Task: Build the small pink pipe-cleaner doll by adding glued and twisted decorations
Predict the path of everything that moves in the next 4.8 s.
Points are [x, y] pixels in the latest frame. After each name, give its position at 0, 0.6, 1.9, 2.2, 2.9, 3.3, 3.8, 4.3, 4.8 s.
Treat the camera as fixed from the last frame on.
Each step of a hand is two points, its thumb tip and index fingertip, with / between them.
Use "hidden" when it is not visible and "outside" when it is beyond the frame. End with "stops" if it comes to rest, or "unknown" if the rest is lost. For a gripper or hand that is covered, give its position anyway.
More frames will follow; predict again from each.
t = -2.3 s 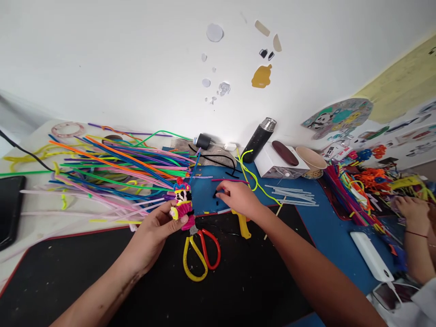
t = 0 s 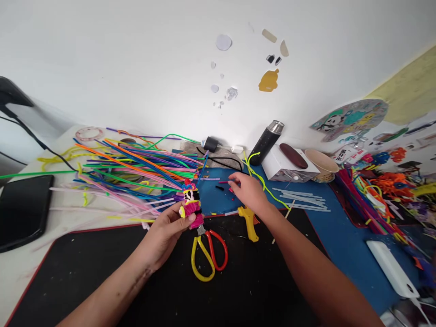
pink pipe-cleaner doll: [192, 204] [195, 209] [196, 211] [192, 204] [201, 203] [203, 207] [204, 207] [206, 199] [219, 192]
left hand: [196, 214]/[197, 205] [203, 221]/[199, 208] [204, 227]/[199, 213] [200, 216]/[192, 207] [203, 221]/[196, 200] [203, 224]/[194, 201] [203, 223]/[196, 203] [198, 212]/[195, 202] [198, 200]/[212, 194]
right hand: [230, 183]/[227, 182] [205, 210]/[211, 218] [204, 212]/[210, 219] [201, 208]/[200, 210] [207, 210]/[202, 210] [210, 213]/[206, 217] [210, 213]/[206, 218] [208, 219]/[195, 222] [251, 194]/[240, 197]

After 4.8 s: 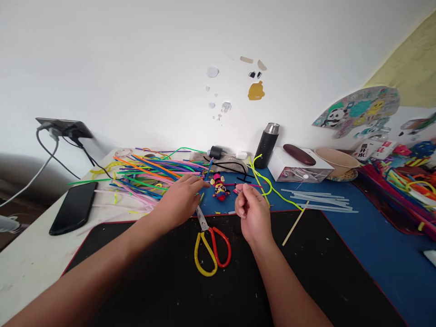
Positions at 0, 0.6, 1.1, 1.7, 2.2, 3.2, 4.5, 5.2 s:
pink pipe-cleaner doll: [219, 187] [225, 188] [207, 186] [206, 198] [213, 198] [211, 204] [217, 199] [216, 200]
left hand: [200, 195]/[212, 189] [220, 186]/[228, 186] [213, 184]/[209, 178] [215, 199]/[208, 193] [211, 199]/[207, 195] [208, 197]/[204, 192] [214, 213]/[213, 190] [214, 206]/[211, 192]
right hand: [243, 183]/[236, 189] [238, 186]/[230, 192] [226, 192]/[224, 195] [211, 202]/[210, 194] [219, 196]/[214, 196] [216, 198]/[214, 204] [222, 197]/[221, 196] [220, 196]/[219, 199]

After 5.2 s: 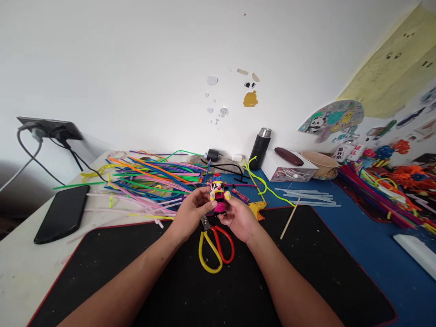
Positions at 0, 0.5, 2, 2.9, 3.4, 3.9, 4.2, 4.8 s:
left hand: [219, 202]/[214, 191] [217, 198]/[213, 189] [210, 201]/[213, 198] stops
right hand: [223, 193]/[220, 198] [219, 198]/[217, 200] [218, 198]/[212, 205] [219, 197]/[215, 204] [218, 198]/[213, 205] stops

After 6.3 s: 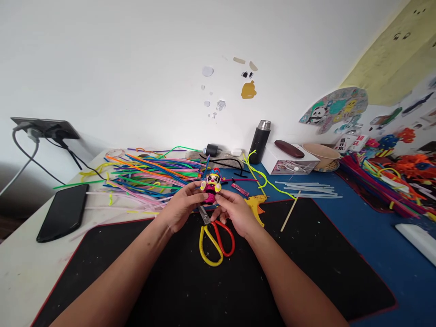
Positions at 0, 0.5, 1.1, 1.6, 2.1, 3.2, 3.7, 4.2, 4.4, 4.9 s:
right hand: [212, 195]/[209, 194] [213, 195]/[213, 201] [215, 197]/[213, 203] [216, 198]/[214, 204] [216, 197]/[214, 203] [217, 198]/[215, 203] [217, 197]/[215, 201] [215, 193]/[215, 196] stops

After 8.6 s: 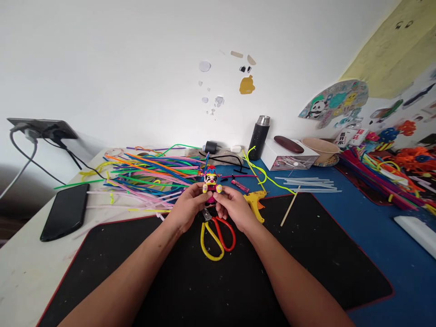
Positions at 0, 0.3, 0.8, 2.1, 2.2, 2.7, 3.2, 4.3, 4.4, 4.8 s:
left hand: [216, 192]/[210, 187] [213, 190]/[209, 186] [216, 196]/[214, 187] [212, 190]/[212, 185] [211, 190]/[211, 186] [210, 194]/[210, 192] [210, 197]/[213, 197] [171, 166]/[174, 171] [163, 164]/[167, 169] [172, 166]/[173, 171]
right hand: [212, 192]/[212, 194] [214, 190]/[213, 191] [215, 190]/[215, 193] [218, 187]/[216, 188] [217, 187]/[215, 188] [216, 188]/[212, 183] [219, 187]/[217, 185] [217, 215]/[220, 228] [215, 218]/[218, 232] [229, 204]/[226, 214]

